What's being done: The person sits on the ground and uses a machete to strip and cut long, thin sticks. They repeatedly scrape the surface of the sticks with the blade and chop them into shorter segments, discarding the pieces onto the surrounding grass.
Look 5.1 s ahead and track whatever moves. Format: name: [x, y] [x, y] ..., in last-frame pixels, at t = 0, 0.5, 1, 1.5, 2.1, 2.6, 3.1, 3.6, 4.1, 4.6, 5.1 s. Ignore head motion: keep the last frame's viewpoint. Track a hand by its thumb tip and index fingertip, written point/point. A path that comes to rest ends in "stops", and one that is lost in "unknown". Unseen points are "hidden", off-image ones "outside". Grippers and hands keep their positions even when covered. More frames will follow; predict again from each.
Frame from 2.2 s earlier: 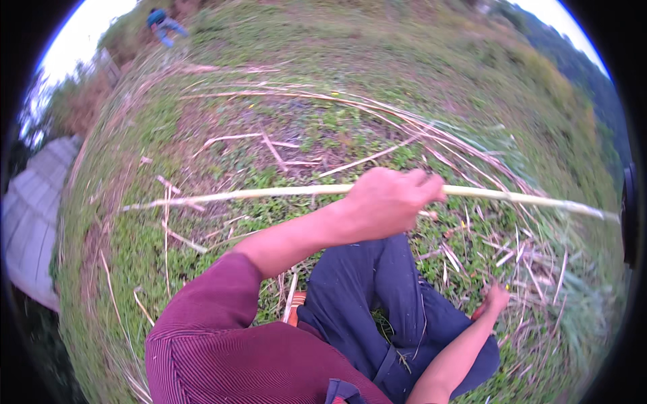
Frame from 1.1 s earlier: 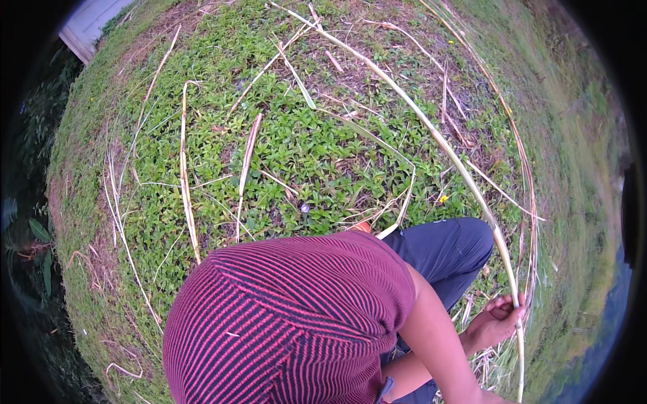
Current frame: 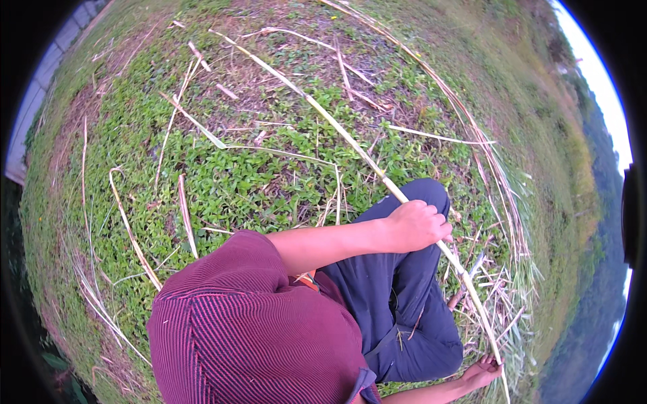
pale yellow-green peeled cane: [445, 248] [476, 311] [482, 315] [488, 317] [494, 319] [483, 295] [465, 307] outside outside outside outside
left hand: [445, 239]/[433, 233] [457, 255]/[453, 240] [430, 229]/[424, 215] [435, 211]/[433, 200] [434, 163]/[435, 161] [441, 168]/[446, 167] [465, 171]/[467, 171] [557, 244]/[567, 237] [456, 241]/[462, 234] [446, 237]/[452, 229] [535, 361]/[526, 364]
right hand: [503, 365]/[503, 356] [492, 378]/[492, 370] [498, 361]/[495, 353] [500, 352]/[490, 349] [506, 337]/[491, 336] [501, 342]/[488, 341] [497, 361]/[493, 374] outside outside outside outside

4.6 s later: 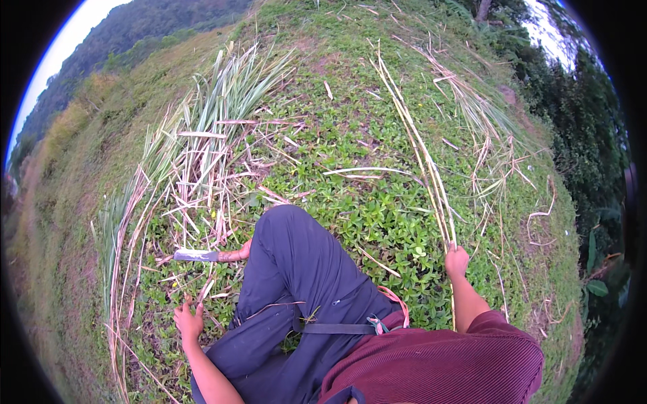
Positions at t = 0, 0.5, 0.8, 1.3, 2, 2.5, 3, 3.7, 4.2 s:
pale yellow-green peeled cane: [449, 224] [447, 207] [394, 128] stops
golden-brown cane with dark nodes: hidden hidden hidden [105, 319] [105, 319] [123, 392] [95, 401] [105, 384] hidden
left hand: [200, 307]/[190, 303] [179, 305]/[195, 281] outside/[241, 337] [174, 306]/[172, 305] [223, 283]/[218, 278] [213, 272]/[209, 269] [191, 265]/[190, 261] unknown
right hand: [453, 241]/[452, 252] [445, 243]/[462, 237] [419, 210]/[432, 193] [219, 222]/[215, 212] [129, 295]/[128, 291] [124, 302]/[122, 299] [75, 270]/[74, 263] [82, 193]/[92, 174] [86, 126]/[100, 112]

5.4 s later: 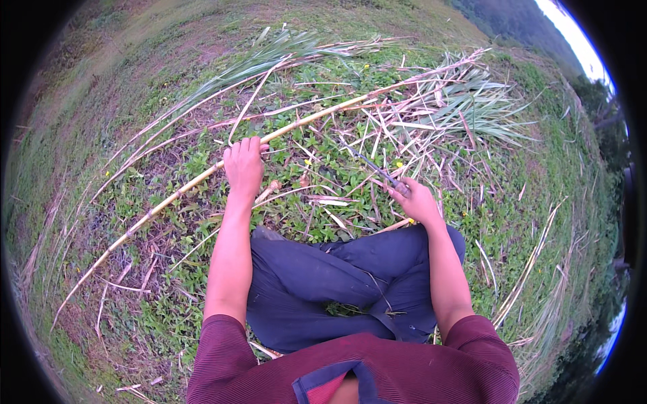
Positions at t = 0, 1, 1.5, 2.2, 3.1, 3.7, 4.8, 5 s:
golden-brown cane with dark nodes: [243, 151] [264, 146] [251, 153] [252, 170] [263, 172] [261, 178] [265, 183] [266, 176]
machete with reddish-brown handle: [386, 177] [394, 137] [382, 156] [374, 81] [367, 138] [368, 126] [398, 124] [335, 154]
left hand: [264, 144]/[257, 145] [278, 145]/[269, 139] [254, 155]/[249, 155] [267, 164]/[264, 164] [272, 167]/[274, 164] [273, 177]/[269, 176] [271, 179]/[265, 186] [273, 171]/[265, 180]
right hand: [392, 191]/[400, 185] [391, 169]/[393, 172] [382, 177]/[386, 183] [374, 122]/[384, 119] [377, 164]/[389, 158] [382, 158]/[393, 155] [401, 149]/[410, 148] [363, 179]/[371, 168]

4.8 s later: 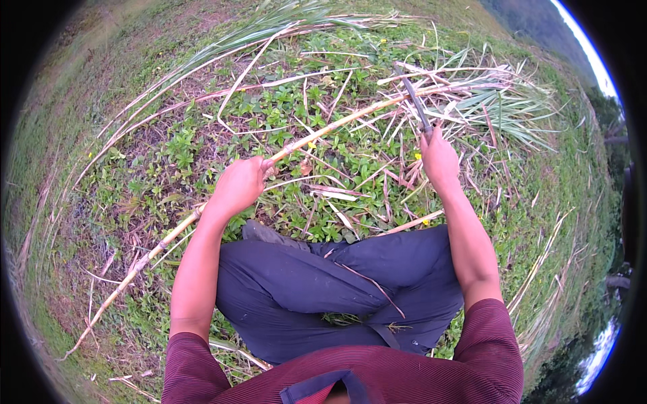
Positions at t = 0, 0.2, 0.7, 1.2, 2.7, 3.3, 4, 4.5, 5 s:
golden-brown cane with dark nodes: [258, 170] [259, 161] [259, 153] [253, 147] [243, 179] [269, 199] [281, 249] [286, 253] [279, 216]
machete with reddish-brown handle: [420, 109] [344, 138] [442, 105] [421, 112] [302, 187] [376, 181] [411, 214] [441, 202] [402, 207]
left hand: [265, 165]/[258, 173] [267, 156]/[257, 166] [214, 185]/[208, 193] [197, 186]/[192, 196] [153, 258]/[149, 251] [228, 234]/[208, 261] [252, 276]/[225, 290] [250, 284]/[231, 296] [212, 274]/[196, 285]
right hand: [420, 137]/[430, 137] [375, 170]/[385, 158] [442, 134]/[446, 144] [423, 141]/[428, 150] [344, 211]/[361, 200] [418, 219]/[436, 210] [454, 252]/[470, 251] [472, 240]/[485, 236] [441, 246]/[454, 237]

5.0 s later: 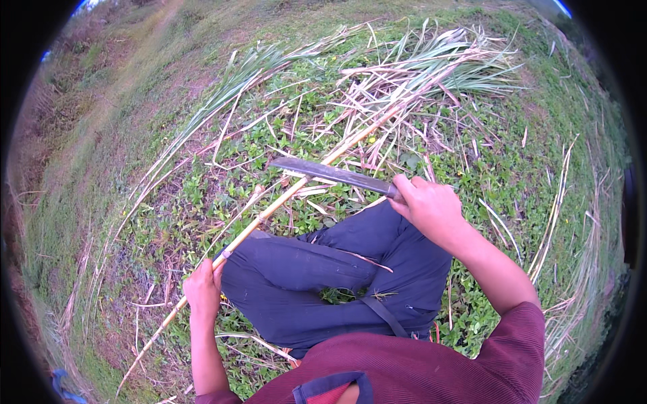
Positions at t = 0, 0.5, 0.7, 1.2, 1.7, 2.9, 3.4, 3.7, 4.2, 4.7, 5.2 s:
golden-brown cane with dark nodes: [265, 214] [245, 188] [250, 182] [250, 205] [254, 205] [222, 214] [182, 219] [182, 215] [204, 225] [211, 233] [203, 223]
machete with reddish-brown handle: [344, 177] [362, 109] [392, 106] [397, 113] [477, 31] [401, 124] [332, 94] [279, 128] [257, 60] [323, 159] [404, 80]
left hand: [221, 264]/[210, 273] [190, 253]/[187, 259] [190, 251]/[187, 259] [189, 274]/[187, 280] [191, 276]/[190, 282] [223, 216]/[218, 223] [164, 245]/[162, 248] [168, 237]/[166, 241] [184, 246]/[183, 253] [192, 252]/[190, 259] [183, 245]/[182, 254]
right hand: [395, 200]/[404, 188] [383, 134]/[395, 134] [401, 127]/[409, 132] [402, 139]/[408, 146] [487, 34]/[462, 33] [421, 141]/[428, 151] [353, 137]/[356, 148] [301, 170]/[313, 180] [270, 96]/[281, 100] [325, 168]/[338, 180] [354, 104]/[344, 108]

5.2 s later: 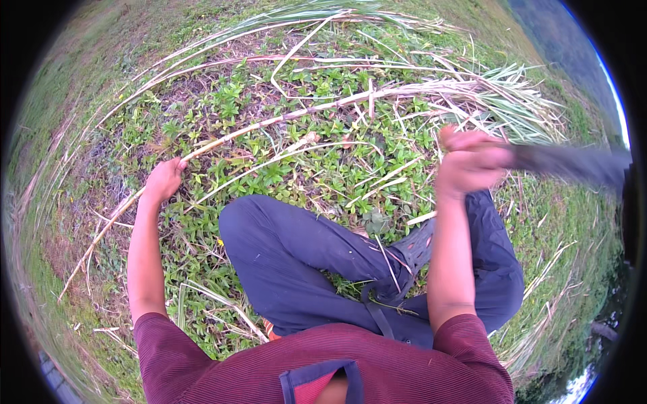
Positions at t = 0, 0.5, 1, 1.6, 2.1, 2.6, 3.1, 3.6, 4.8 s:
golden-brown cane with dark nodes: [217, 143] [213, 156] [210, 154] [191, 167] [165, 196] [199, 227] [197, 253] [214, 214] hidden
machete with reddish-brown handle: [546, 162] [428, 103] [391, 142] [490, 85] [454, 124] [477, 139] [502, 165] [499, 163] [492, 44]
left hand: [183, 162]/[176, 171] [185, 171]/[177, 179] [179, 169]/[169, 174] [175, 178]/[166, 184] [272, 156]/[252, 160] [332, 211]/[315, 205] [259, 256]/[236, 235] [215, 264]/[176, 278] unknown
right hand: [496, 139]/[474, 127] [431, 128]/[428, 149] [388, 164]/[394, 170] [482, 113]/[472, 132] [436, 133]/[426, 143] [434, 154]/[436, 148] [470, 155]/[463, 159] [469, 154]/[463, 159] [480, 34]/[469, 42]

